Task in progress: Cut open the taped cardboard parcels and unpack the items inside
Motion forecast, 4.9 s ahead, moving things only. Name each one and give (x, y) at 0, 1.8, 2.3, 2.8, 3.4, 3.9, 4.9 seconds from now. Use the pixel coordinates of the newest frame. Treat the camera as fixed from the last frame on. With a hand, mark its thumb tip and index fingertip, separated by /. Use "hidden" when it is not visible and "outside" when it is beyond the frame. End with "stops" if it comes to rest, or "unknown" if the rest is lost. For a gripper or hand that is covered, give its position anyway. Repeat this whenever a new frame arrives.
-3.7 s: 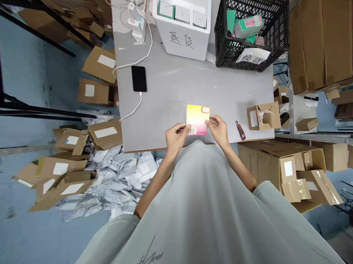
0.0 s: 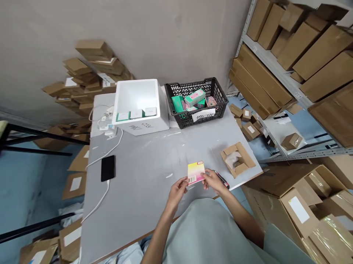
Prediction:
yellow and pink card pack: (196, 172) (209, 98) stops
open cardboard box with plastic wrap: (237, 159) (222, 167) outside hidden hidden hidden hidden
left hand: (190, 179)/(189, 179) (216, 179)/(211, 182) outside unknown
right hand: (197, 172)/(200, 174) (234, 174)/(234, 179) outside/(124, 254) unknown

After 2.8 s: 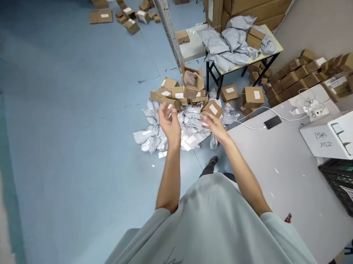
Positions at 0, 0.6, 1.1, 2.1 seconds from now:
left hand: (177, 108)/(171, 104) (250, 179)/(242, 174) outside outside
right hand: (203, 117)/(202, 114) (262, 198)/(257, 195) outside outside

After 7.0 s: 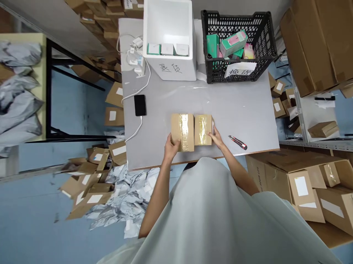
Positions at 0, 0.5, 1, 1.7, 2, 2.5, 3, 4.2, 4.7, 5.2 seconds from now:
small taped cardboard parcel: (203, 130) (198, 123) stops
medium taped cardboard parcel: hidden hidden (294, 215) (294, 215) (294, 215) (294, 215) (287, 207) (246, 168) (234, 140) (236, 134)
left hand: (180, 138)/(173, 131) (186, 145)/(185, 140) (233, 171)/(228, 169) (289, 202)/(282, 198) (297, 192)/(293, 190) (306, 202)/(302, 198) (291, 205)/(287, 200) (247, 158)/(239, 151) (231, 130)/(228, 125) (233, 124)/(234, 117)
right hand: (208, 131)/(213, 124) (219, 144)/(220, 143) (262, 205)/(257, 205) (307, 238)/(296, 231) (314, 231)/(303, 225) (306, 223)/(300, 220) (292, 215)/(291, 218) (273, 189)/(266, 185) (247, 153)/(246, 152) (245, 149)/(243, 148)

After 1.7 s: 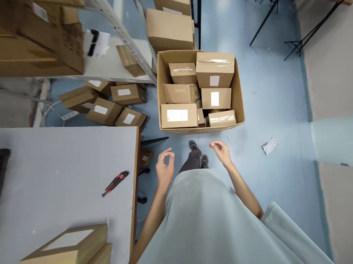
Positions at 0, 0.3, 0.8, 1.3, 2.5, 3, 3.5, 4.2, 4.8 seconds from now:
medium taped cardboard parcel: (222, 118) (222, 118) (222, 118) (218, 119) (119, 207) (98, 202) (93, 194) (75, 228) (70, 228)
left hand: (173, 154)/(173, 156) (170, 135)/(171, 135) (190, 121)/(190, 120) (213, 118)/(211, 118) (75, 233)/(74, 233) (57, 226)/(57, 221) (48, 220)/(43, 210) (26, 245)/(12, 242) (169, 128)/(167, 123)
right hand: (210, 144)/(211, 146) (208, 130)/(208, 134) (219, 119)/(220, 120) (225, 117)/(229, 117) (114, 210)/(125, 202) (80, 220)/(87, 213) (71, 223)/(84, 213) (75, 240)/(84, 229) (192, 116)/(197, 114)

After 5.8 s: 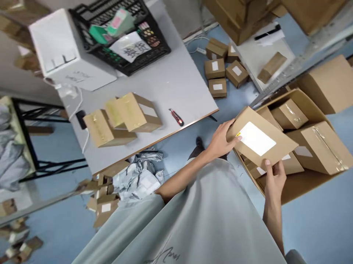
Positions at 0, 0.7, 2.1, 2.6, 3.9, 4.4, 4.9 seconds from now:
taped cardboard parcel with large label: (259, 139) (153, 105) (150, 104) stops
left hand: (239, 137)/(235, 119) (134, 91)/(132, 79) (220, 136)/(218, 136) (241, 148)/(241, 149) (101, 139)/(90, 138) (105, 139)/(89, 138) (105, 138)/(88, 137)
right hand: (265, 160)/(270, 151) (162, 114)/(177, 111) (224, 147)/(224, 145) (250, 146)/(249, 143) (141, 113)/(155, 110) (171, 120)/(177, 116) (179, 122)/(184, 120)

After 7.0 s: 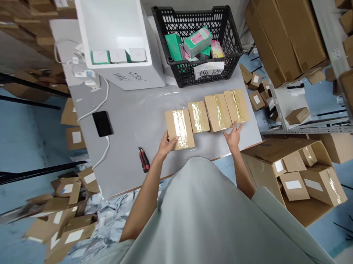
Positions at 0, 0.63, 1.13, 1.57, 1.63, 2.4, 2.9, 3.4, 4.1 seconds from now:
long taped cardboard parcel: (180, 129) (181, 128) (176, 109) (174, 119) (173, 123) (172, 149) (174, 146) (169, 147) (172, 150)
small taped cardboard parcel: (199, 117) (199, 117) (196, 105) stops
medium taped cardboard parcel: (218, 112) (217, 111) (213, 94) stops
taped cardboard parcel with large label: (237, 106) (234, 102) (230, 86) stops
left hand: (179, 135)/(172, 128) (197, 146)/(179, 129) (195, 124)/(174, 110) (187, 136)/(170, 122) (185, 141)/(169, 126) (154, 160)/(148, 153) unknown
right hand: (221, 130)/(235, 121) (217, 128)/(236, 116) (214, 113)/(231, 101) (194, 141)/(203, 129) (192, 145)/(199, 132) (187, 145)/(191, 134) (189, 148)/(195, 141) (188, 150)/(190, 144) (188, 145)/(192, 146)

